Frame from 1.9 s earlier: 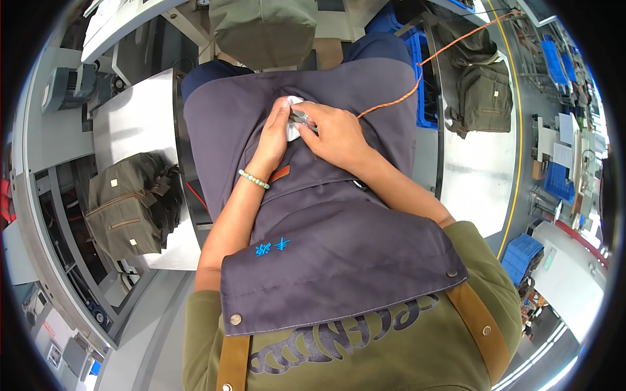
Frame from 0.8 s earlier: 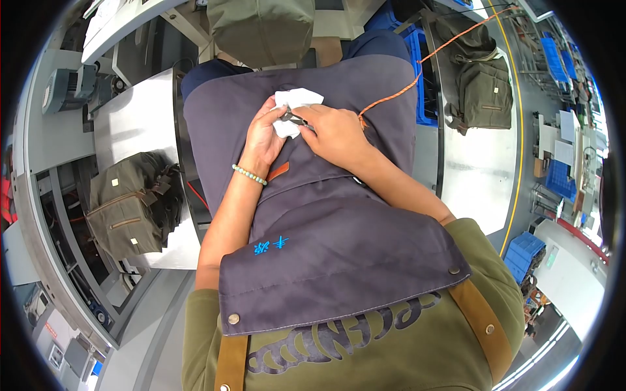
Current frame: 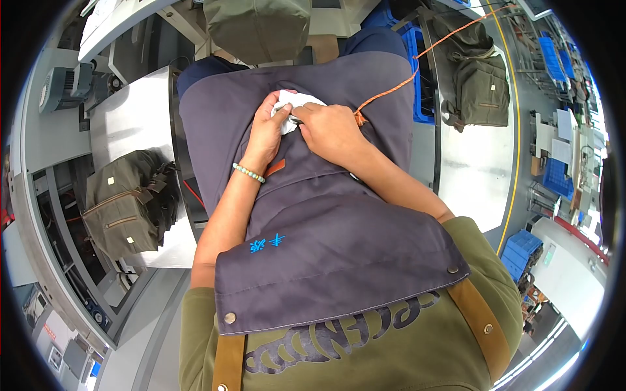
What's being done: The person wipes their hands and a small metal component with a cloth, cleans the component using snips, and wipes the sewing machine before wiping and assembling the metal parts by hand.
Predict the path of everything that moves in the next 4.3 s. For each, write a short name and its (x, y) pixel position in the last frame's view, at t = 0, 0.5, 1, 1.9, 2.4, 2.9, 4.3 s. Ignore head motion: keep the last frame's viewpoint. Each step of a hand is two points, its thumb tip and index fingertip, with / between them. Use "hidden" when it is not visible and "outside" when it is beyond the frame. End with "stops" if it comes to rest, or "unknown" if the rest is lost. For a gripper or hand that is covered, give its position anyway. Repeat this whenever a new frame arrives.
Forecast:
left hand: (292, 105)/(294, 93) (290, 104)/(290, 91) (279, 97)/(281, 91) (276, 97)/(276, 93) (278, 99)/(277, 95) (282, 101)/(281, 96) (280, 101)/(284, 82)
right hand: (306, 126)/(300, 116) (304, 130)/(301, 121) (298, 131)/(298, 121) (296, 127)/(296, 113) (296, 128)/(297, 115) (295, 128)/(292, 115) (293, 117)/(300, 124)

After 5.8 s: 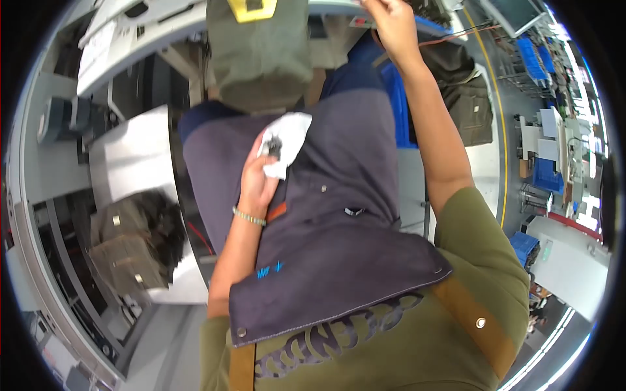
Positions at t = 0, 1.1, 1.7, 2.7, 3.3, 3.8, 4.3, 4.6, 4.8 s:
white cloth: (288, 137) (296, 154) (276, 157) (281, 149) (290, 147) (287, 152) (282, 153) (287, 150) (286, 146)
round metal bobbin case: (275, 143) (286, 153) hidden hidden hidden hidden hidden (272, 148) (272, 149)
dark metal bobbin: (274, 153) (284, 169) hidden hidden hidden hidden hidden hidden hidden
left hand: (275, 161)/(274, 127) (265, 157)/(286, 131) (267, 149)/(273, 132) (278, 148)/(277, 142) (281, 149)/(283, 141) (273, 149)/(284, 148) (267, 149)/(273, 131) (278, 152)/(272, 134) (283, 153)/(276, 136)
right hand: (364, 2)/(357, 1) (315, 137)/(316, 139) (279, 173)/(279, 161) (284, 154)/(284, 145) (296, 143)/(288, 141) (294, 149)/(284, 144) (291, 151)/(283, 147) (298, 141)/(288, 140) (299, 140)/(289, 139)

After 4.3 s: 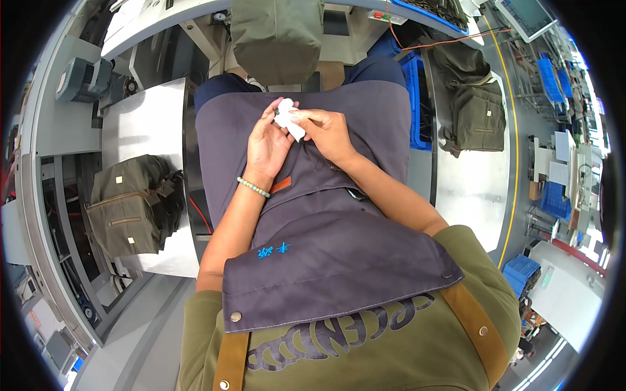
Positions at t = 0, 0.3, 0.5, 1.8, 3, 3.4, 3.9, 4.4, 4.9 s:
white cloth: (289, 119) (295, 118) (294, 114) (293, 120) (306, 126) (303, 121) (301, 119) (297, 119) (303, 114)
round metal bobbin case: hidden (279, 115) (280, 115) hidden hidden (285, 128) (274, 123) stops
left hand: (275, 114)/(283, 99) (285, 118)/(282, 101) (290, 120)/(285, 103) (292, 122)/(293, 117) (309, 128)/(307, 124) (296, 123)/(295, 117) (285, 118)/(285, 110) (292, 122)/(291, 116) (290, 119)/(287, 110)
right hand: (298, 118)/(291, 114) (306, 109)/(297, 110) (306, 109)/(297, 108) (304, 120)/(303, 116) (308, 115)/(304, 109) (304, 120)/(298, 116) (312, 114)/(303, 110) (302, 121)/(294, 110) (316, 110)/(306, 107)

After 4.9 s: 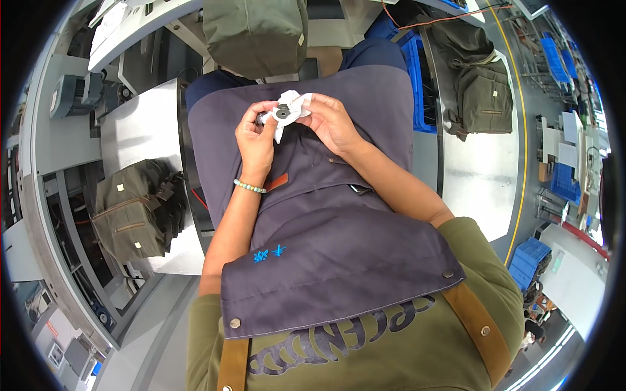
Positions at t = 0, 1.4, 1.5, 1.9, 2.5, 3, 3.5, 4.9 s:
white cloth: (291, 107) (282, 129) (285, 129) (291, 120) (296, 127) (289, 129) (289, 138) (293, 144)
round metal bobbin case: (260, 119) hidden hidden hidden (278, 124) (279, 117) (282, 122) hidden
left hand: (279, 113)/(275, 104) (275, 117)/(280, 110) (278, 117)/(284, 110) (272, 112)/(279, 107) (298, 120)/(298, 104) (288, 123)/(287, 101) (292, 124)/(283, 102) (286, 127)/(294, 120)
right hand: (305, 102)/(295, 99) (292, 124)/(285, 109) (294, 122)/(287, 107) (299, 106)/(298, 107) (294, 114)/(293, 112) (296, 114)/(292, 108) (293, 125)/(287, 114) (381, 193)/(353, 167)

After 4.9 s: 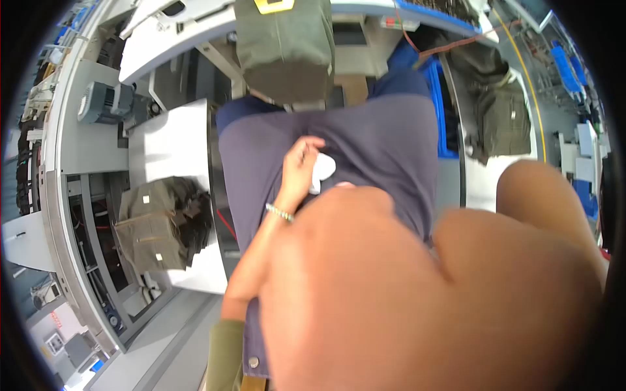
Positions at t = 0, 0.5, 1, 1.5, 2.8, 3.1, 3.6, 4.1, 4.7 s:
white cloth: (322, 170) (326, 168) (323, 173) (323, 169) (344, 167) (328, 165) (342, 128) (331, 14) (387, 20)
round metal bobbin case: hidden hidden hidden (302, 145) hidden hidden (329, 79) outside (315, 7)
left hand: (315, 153)/(323, 147) (334, 154)/(340, 149) (324, 145)/(331, 141) (319, 155)/(320, 123) (350, 134)/(374, 115) (331, 132)/(350, 114) (341, 92)/(346, 55) outside outside
right hand: (410, 215)/(386, 191) (509, 225)/(499, 194) (532, 256)/(527, 228) (419, 199)/(402, 190) unknown

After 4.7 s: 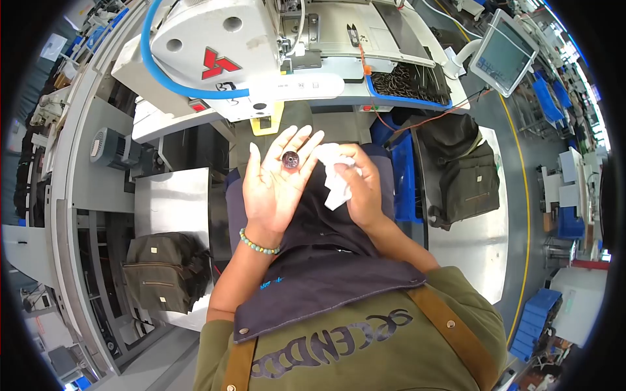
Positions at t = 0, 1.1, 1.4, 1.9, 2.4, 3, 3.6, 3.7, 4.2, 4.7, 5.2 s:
white cloth: (336, 176) outside outside outside (318, 21) (369, 156) (339, 190) (340, 190) (328, 181) (336, 182) (345, 190)
metal thread snips on orange cord: (353, 35) (353, 35) (353, 35) (353, 35) (353, 35) (353, 35) (353, 35) (353, 35) (358, 29) (355, 168) (345, 174)
round metal bobbin case: (291, 159) (221, 183) (217, 192) (208, 193) (210, 190) (302, 170) (305, 168) (306, 168) (308, 166) (316, 166) (327, 171)
left hand: (250, 144)/(295, 126) (209, 175)/(217, 163) (206, 184)/(213, 174) (195, 189)/(204, 174) (188, 185)/(203, 158) (282, 158)/(309, 135) (334, 174)/(341, 154) (340, 180)/(342, 154) (329, 176)/(311, 135) (333, 173)/(319, 131) (333, 179)/(327, 135)
right hand: (338, 166)/(327, 151) outside outside outside outside (363, 147)/(362, 142) (380, 103)/(374, 96) (378, 68)/(375, 66) (358, 39)/(364, 39) (373, 176)/(359, 158) (359, 183)/(349, 164)

